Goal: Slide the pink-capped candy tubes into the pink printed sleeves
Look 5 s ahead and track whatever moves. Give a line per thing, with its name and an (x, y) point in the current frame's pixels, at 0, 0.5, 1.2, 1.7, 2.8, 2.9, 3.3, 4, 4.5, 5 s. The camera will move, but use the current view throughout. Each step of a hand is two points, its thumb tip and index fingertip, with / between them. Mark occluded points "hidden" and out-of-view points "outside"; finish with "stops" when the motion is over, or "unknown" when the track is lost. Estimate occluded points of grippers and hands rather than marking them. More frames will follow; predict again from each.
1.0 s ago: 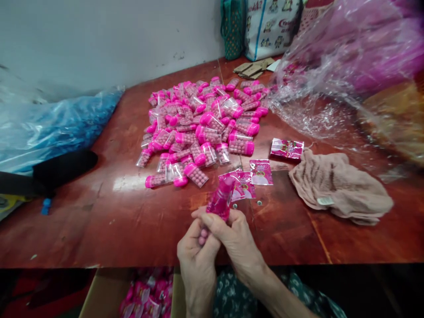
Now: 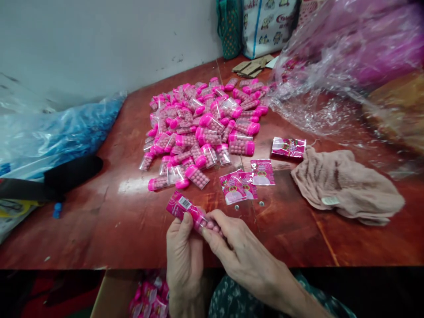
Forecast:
pink-capped clear candy tube: (208, 223) (203, 230) (201, 229) (206, 232) (211, 234) (215, 233) (217, 223) (208, 216) (211, 227) (203, 214)
pink printed sleeve: (185, 209) (182, 212) (184, 200) (197, 199) (210, 200) (212, 198) (220, 190) (218, 187) (222, 196) (190, 186)
left hand: (192, 212)/(196, 212) (191, 217)/(201, 214) (195, 215)/(203, 215) (201, 212)/(211, 224) (211, 213)/(217, 225) (215, 214)/(220, 223) (216, 214)/(222, 219) (215, 212)/(216, 214) (221, 217)/(222, 224) (201, 210)/(202, 206)
right hand: (212, 239)/(205, 219) (208, 245)/(202, 217) (210, 218)/(207, 217) (218, 221)/(213, 228) (217, 201)/(215, 211) (219, 200)/(220, 216) (222, 196)/(226, 212) (214, 203)/(211, 209) (206, 212)/(211, 216) (215, 206)/(208, 203)

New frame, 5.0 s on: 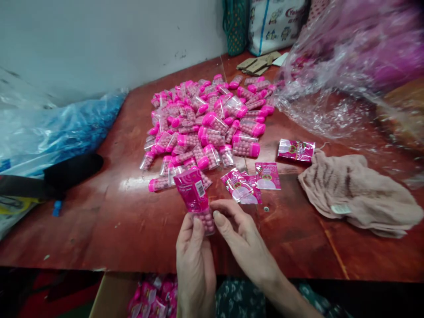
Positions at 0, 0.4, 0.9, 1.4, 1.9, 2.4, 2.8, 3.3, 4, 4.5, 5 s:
pink-capped clear candy tube: (205, 221) (206, 239) (211, 233) (204, 242) (208, 240) (204, 236) (209, 240) (213, 233) (204, 234) (203, 228) (204, 224)
pink printed sleeve: (192, 190) (182, 206) (181, 209) (173, 217) (181, 218) (179, 212) (184, 217) (191, 208) (186, 211) (184, 207) (180, 206)
left hand: (203, 217)/(204, 211) (202, 231)/(204, 214) (197, 227)/(209, 214) (181, 224)/(194, 212) (200, 231)/(208, 227) (185, 222)/(198, 213) (194, 229)/(209, 221) (197, 227)/(205, 211) (192, 222)/(209, 218) (192, 223)/(203, 210) (197, 229)/(202, 212)
right hand: (218, 213)/(210, 209) (210, 232)/(208, 244) (205, 243)/(204, 249) (197, 249)/(198, 256) (201, 246)/(195, 238) (198, 243)/(196, 244) (201, 245)/(198, 239) (201, 237)/(203, 249) (200, 243)/(196, 232) (200, 231)/(197, 247) (206, 231)/(206, 231)

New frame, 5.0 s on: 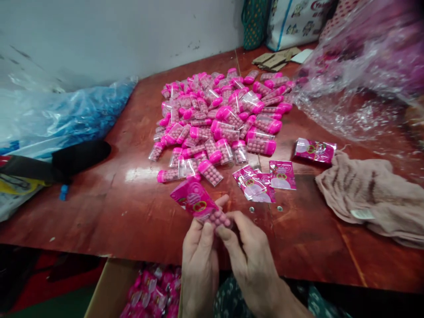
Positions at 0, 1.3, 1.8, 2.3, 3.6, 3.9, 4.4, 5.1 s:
pink-capped clear candy tube: (218, 218) (235, 223) (230, 231) (229, 220) (234, 216) (238, 222) (217, 219) (224, 215)
pink printed sleeve: (194, 198) (249, 202) (245, 200) (231, 190) (246, 190) (257, 195) (222, 188) (227, 189)
left hand: (211, 222)/(215, 206) (235, 231)/(236, 217) (240, 234)/(236, 221) (227, 218)/(235, 228) (238, 227)/(234, 207) (243, 232)/(234, 212) (226, 227)/(211, 211) (232, 225)/(218, 209)
right hand: (222, 225)/(220, 225) (221, 220)/(221, 218) (228, 211)/(226, 219) (237, 205)/(226, 224) (244, 197)/(240, 195) (253, 199)/(240, 198) (228, 219)/(216, 216) (249, 217)/(238, 225)

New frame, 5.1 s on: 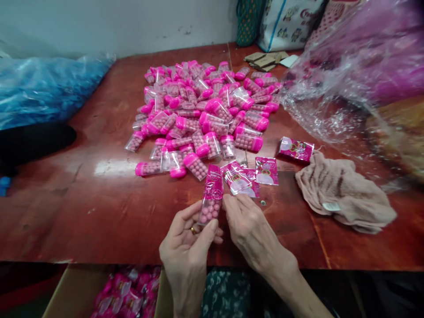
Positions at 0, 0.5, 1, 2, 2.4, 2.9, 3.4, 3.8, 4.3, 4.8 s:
pink printed sleeve: (214, 184) (208, 182) (205, 188) (205, 189) (207, 188) (194, 195) (201, 192) (205, 191) (203, 195) (204, 197)
left hand: (217, 220)/(203, 203) (214, 212)/(211, 208) (208, 211)/(211, 216) (208, 212)/(210, 218) (210, 211)/(212, 211) (201, 213)/(200, 206) (207, 212)/(207, 206) (204, 219)/(211, 210) (203, 221)/(208, 217) (203, 222)/(209, 221)
right hand: (235, 211)/(223, 220) (232, 210)/(223, 216) (224, 211)/(220, 218) (211, 209)/(209, 222) (214, 225)/(209, 206) (218, 227)/(209, 203) (219, 216)/(211, 205) (220, 213)/(210, 211) (218, 216)/(209, 223) (218, 218)/(209, 224)

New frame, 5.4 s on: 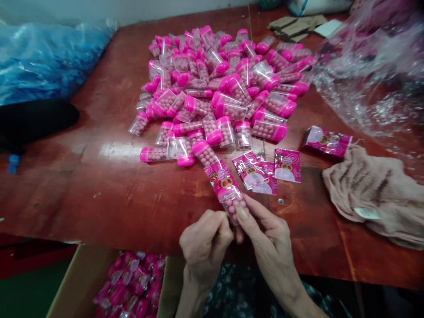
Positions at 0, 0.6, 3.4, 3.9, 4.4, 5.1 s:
pink-capped clear candy tube: (234, 205) (225, 210) (233, 260) (235, 241) (223, 250) (224, 234)
pink printed sleeve: (222, 181) (214, 187) (211, 237) (222, 227) (214, 241) (212, 230)
left hand: (221, 218)/(231, 228) (217, 214)/(216, 211) (225, 250)/(247, 226) (226, 239)/(254, 228) (207, 232)/(205, 209) (210, 225)/(198, 202)
right hand: (237, 212)/(228, 202) (229, 218)/(224, 205) (241, 268)/(235, 288) (241, 257)/(234, 283) (236, 248)/(228, 284) (236, 238)/(226, 253)

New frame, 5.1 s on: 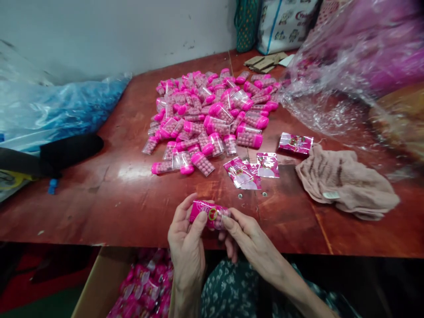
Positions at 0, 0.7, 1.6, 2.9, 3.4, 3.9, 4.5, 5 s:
pink printed sleeve: (207, 215) (209, 221) (218, 221) hidden hidden hidden hidden hidden
pale pink cloth: (346, 181) (346, 181) (346, 181) (340, 173) (343, 171) (349, 169) (342, 175) (337, 176)
left hand: (205, 210)/(196, 196) (213, 223)/(211, 209) (216, 223)/(218, 212) unknown
right hand: (224, 218)/(220, 234) (223, 221)/(218, 244) (233, 215)/(230, 239) (321, 191)/(325, 174) (353, 192)/(340, 191) (359, 180)/(343, 189) (354, 187)/(343, 189) (351, 187)/(343, 189)

